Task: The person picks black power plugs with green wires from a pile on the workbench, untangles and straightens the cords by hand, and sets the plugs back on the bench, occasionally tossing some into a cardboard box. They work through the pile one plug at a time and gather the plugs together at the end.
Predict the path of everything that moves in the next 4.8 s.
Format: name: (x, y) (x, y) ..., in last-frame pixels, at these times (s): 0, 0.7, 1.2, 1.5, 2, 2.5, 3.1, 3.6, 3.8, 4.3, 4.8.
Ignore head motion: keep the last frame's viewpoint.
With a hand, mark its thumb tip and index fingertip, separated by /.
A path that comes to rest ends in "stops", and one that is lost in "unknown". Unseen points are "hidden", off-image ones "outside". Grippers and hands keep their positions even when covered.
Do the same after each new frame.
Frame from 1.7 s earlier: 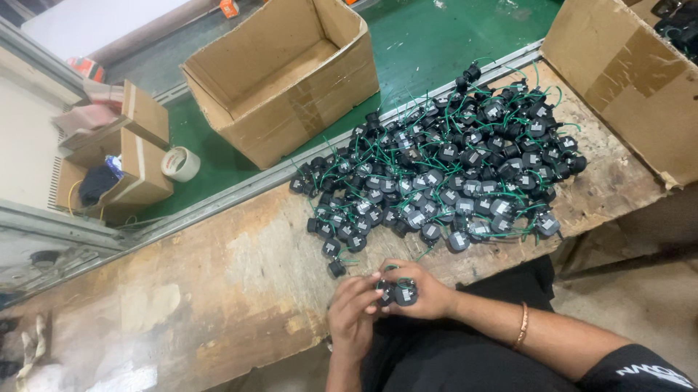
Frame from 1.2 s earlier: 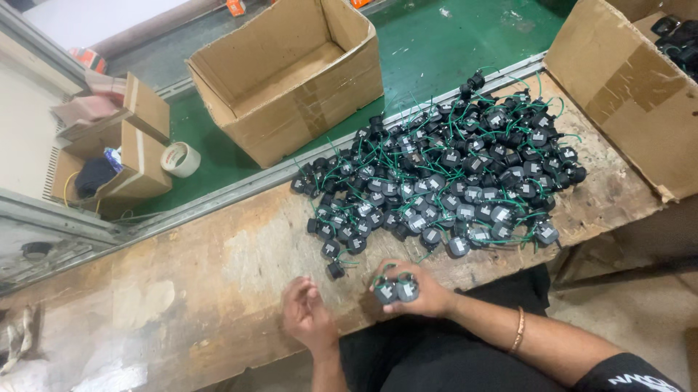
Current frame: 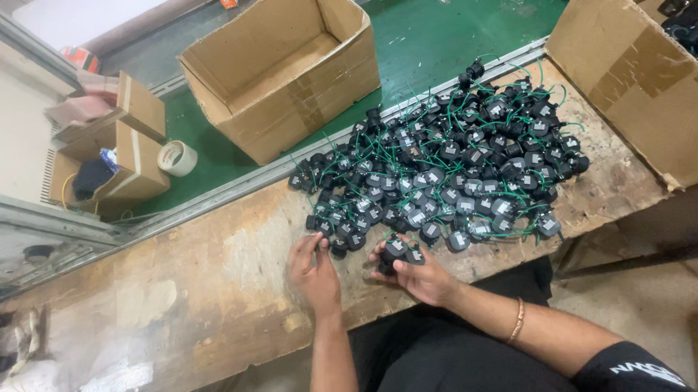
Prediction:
bunch of black plugs with green wires: (399, 254) (399, 256) (398, 255) (399, 257) (398, 265) (400, 269) (401, 255) (402, 256) (401, 258) (402, 260) (395, 272)
black plug with green wire: (338, 248) (343, 256) (340, 276) (335, 271) (381, 288) (381, 294) hidden hidden hidden hidden hidden
black plug with green wire: (324, 229) (320, 250) (322, 251) (322, 251) (322, 251) (322, 251) (328, 262) (379, 255) (383, 253) (388, 257) (381, 276)
black plug with green wire: (312, 222) (312, 222) (312, 222) (312, 222) (312, 222) (312, 222) (312, 222) (312, 222) (312, 222) (312, 222) (320, 236)
left hand: (323, 243)/(318, 236) (342, 272)/(345, 254) (308, 273)/(302, 263) (312, 266)/(302, 257) (366, 266)/(362, 260) (380, 285)/(363, 280) (337, 257)/(331, 250) (382, 263)/(376, 255) (377, 284)/(373, 273) (313, 246)/(305, 244) (333, 241)/(308, 223)
right hand: (397, 265)/(385, 247) (400, 260)/(384, 246) (400, 261)/(383, 247) (402, 260)/(385, 246) (394, 283)/(379, 259) (387, 292)/(377, 266) (399, 262)/(386, 238) (396, 274)/(385, 241) (398, 271)/(387, 240) (404, 269)/(389, 236) (398, 289)/(376, 250)

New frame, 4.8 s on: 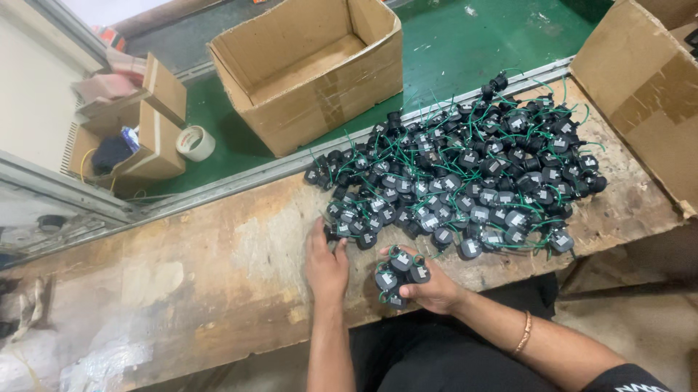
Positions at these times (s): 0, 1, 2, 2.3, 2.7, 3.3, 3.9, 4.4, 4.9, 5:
bunch of black plugs with green wires: (400, 275) (400, 271) (546, 198) hidden hidden hidden hidden hidden hidden hidden
black plug with green wire: (329, 232) (388, 256) hidden hidden hidden hidden hidden hidden hidden hidden
black plug with green wire: (341, 230) (341, 230) (340, 235) (343, 238) (345, 261) (399, 281) (402, 286) (401, 288) (406, 277) (402, 278)
black plug with green wire: hidden hidden hidden hidden hidden (356, 229) (356, 229) (354, 238) (343, 255) (379, 275)
left hand: (341, 240)/(317, 219) (381, 267)/(384, 257) (337, 250)/(323, 236) (340, 239)/(334, 227) (335, 255)/(327, 247) (397, 292)/(386, 283) (358, 241)/(348, 227) (357, 246)/(352, 224) (340, 252)/(325, 239) (371, 263)/(363, 248)
right hand: (403, 292)/(383, 252) (399, 287)/(383, 245) (549, 216)/(547, 176) (692, 35)/outside (506, 199)/(496, 166) (393, 296)/(388, 286) (398, 297)/(385, 276) (394, 299)/(378, 278) (391, 291)/(380, 251) (386, 294)/(379, 249)

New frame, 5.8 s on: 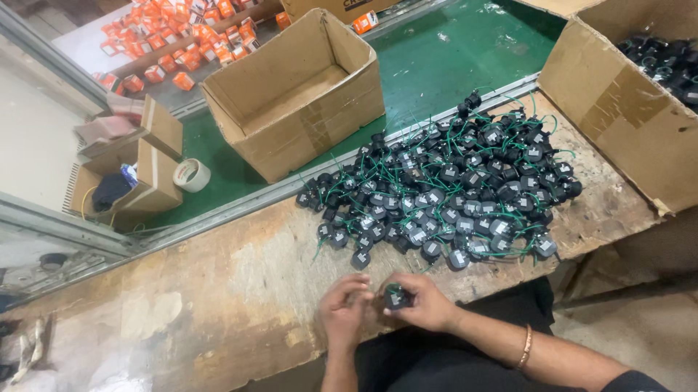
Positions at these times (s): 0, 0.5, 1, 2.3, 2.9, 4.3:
black plug with green wire: (360, 259) (356, 281) (396, 303) (416, 286) (407, 305) hidden
black plug with green wire: (364, 242) (364, 242) (364, 242) (362, 281) (387, 297) (405, 290)
black plug with green wire: (324, 231) (324, 231) (324, 231) (324, 231) (324, 231) (314, 280)
left hand: (365, 290)/(360, 288) (362, 275)/(356, 267) (391, 287)/(385, 278) (360, 277)/(353, 261) (385, 298)/(373, 296) (297, 266)/(287, 260)
right hand: (388, 312)/(385, 294) (390, 312)/(375, 298) (388, 323)/(385, 297) (391, 302)/(386, 272) (385, 321)/(382, 294) (400, 282)/(385, 262)

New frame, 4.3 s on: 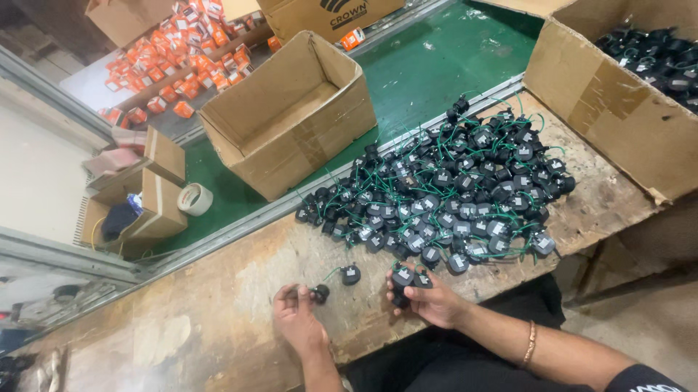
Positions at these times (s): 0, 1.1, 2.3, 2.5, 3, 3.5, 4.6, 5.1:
black plug with green wire: (320, 294) (405, 296) hidden hidden hidden hidden hidden hidden
black plug with green wire: (350, 274) (350, 274) (372, 312) (373, 310) hidden hidden hidden hidden
black plug with green wire: hidden hidden (373, 272) (376, 273) (406, 295) (403, 307) hidden hidden
black plug with green wire: hidden hidden hidden hidden (356, 236) (356, 236) (359, 241) (419, 303)
left hand: (302, 281)/(292, 277) (380, 296)/(385, 291) (360, 284)/(373, 265) (360, 290)/(373, 271) (395, 280)/(394, 272) (401, 292)/(379, 290) (354, 248)/(351, 236) (417, 294)/(418, 285)
right hand: (404, 290)/(388, 271) (406, 289)/(399, 267) (413, 300)/(392, 284) (415, 295)/(393, 278) (415, 293)/(400, 260) (410, 311)/(402, 278) (587, 66)/(584, 47) (407, 318)/(395, 289)

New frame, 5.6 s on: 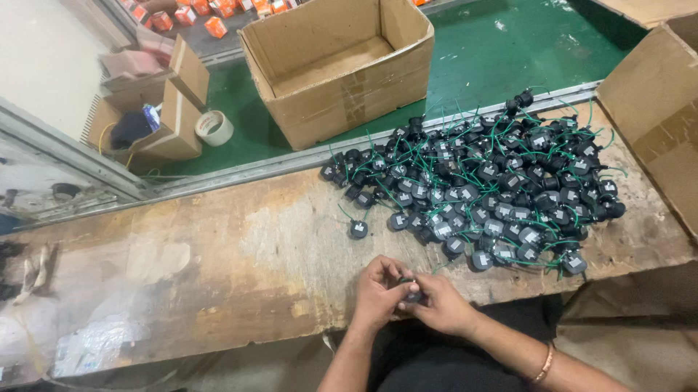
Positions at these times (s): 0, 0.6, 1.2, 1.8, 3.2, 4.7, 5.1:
black plug with green wire: (358, 229) (372, 253) (410, 284) (412, 285) hidden hidden hidden
black plug with green wire: (397, 221) (397, 221) (397, 221) (397, 221) (418, 282) (436, 289) (437, 287)
black plug with green wire: hidden (414, 224) (414, 224) (414, 224) (414, 224) (419, 283) (415, 279)
left hand: (413, 286)/(396, 276) (373, 241)/(369, 229) (408, 281)/(407, 274) (401, 272)/(396, 264) (409, 277)/(410, 271) (419, 268)/(414, 258) (405, 281)/(400, 275)
right hand: (401, 304)/(397, 282) (410, 299)/(402, 272) (404, 298)/(398, 268) (408, 299)/(405, 277) (408, 298)/(404, 271) stops

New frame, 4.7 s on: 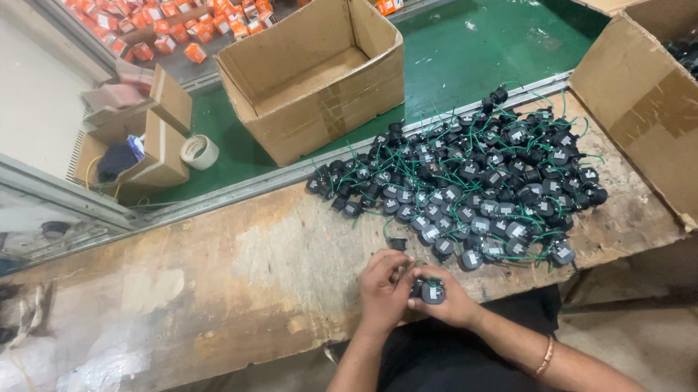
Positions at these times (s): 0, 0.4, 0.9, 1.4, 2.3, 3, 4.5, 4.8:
black plug with green wire: (432, 292) (433, 289) (450, 277) hidden hidden hidden hidden hidden
black plug with green wire: (416, 286) (411, 283) (428, 272) (429, 255) (434, 260) hidden hidden hidden
black plug with green wire: (398, 244) (398, 244) (394, 246) (365, 256) (414, 280) (430, 262) hidden hidden
black plug with green wire: hidden hidden hidden (338, 203) (338, 203) (339, 202) (314, 269) (314, 269)
black plug with green wire: hidden hidden hidden (351, 209) (351, 209) (351, 209) hidden (415, 285)
left hand: (414, 271)/(408, 262) (401, 286)/(396, 280) (397, 242)/(391, 224) (372, 258)/(360, 242) (390, 279)/(396, 268) (353, 217)/(337, 206) (439, 290)/(431, 264) (413, 265)/(408, 245)
right hand: (403, 304)/(404, 271) (405, 302)/(403, 273) (431, 285)/(413, 260) (426, 272)/(410, 247) (420, 283)/(418, 254) (443, 257)/(429, 239) (428, 270)/(423, 236) (420, 283)/(414, 240)

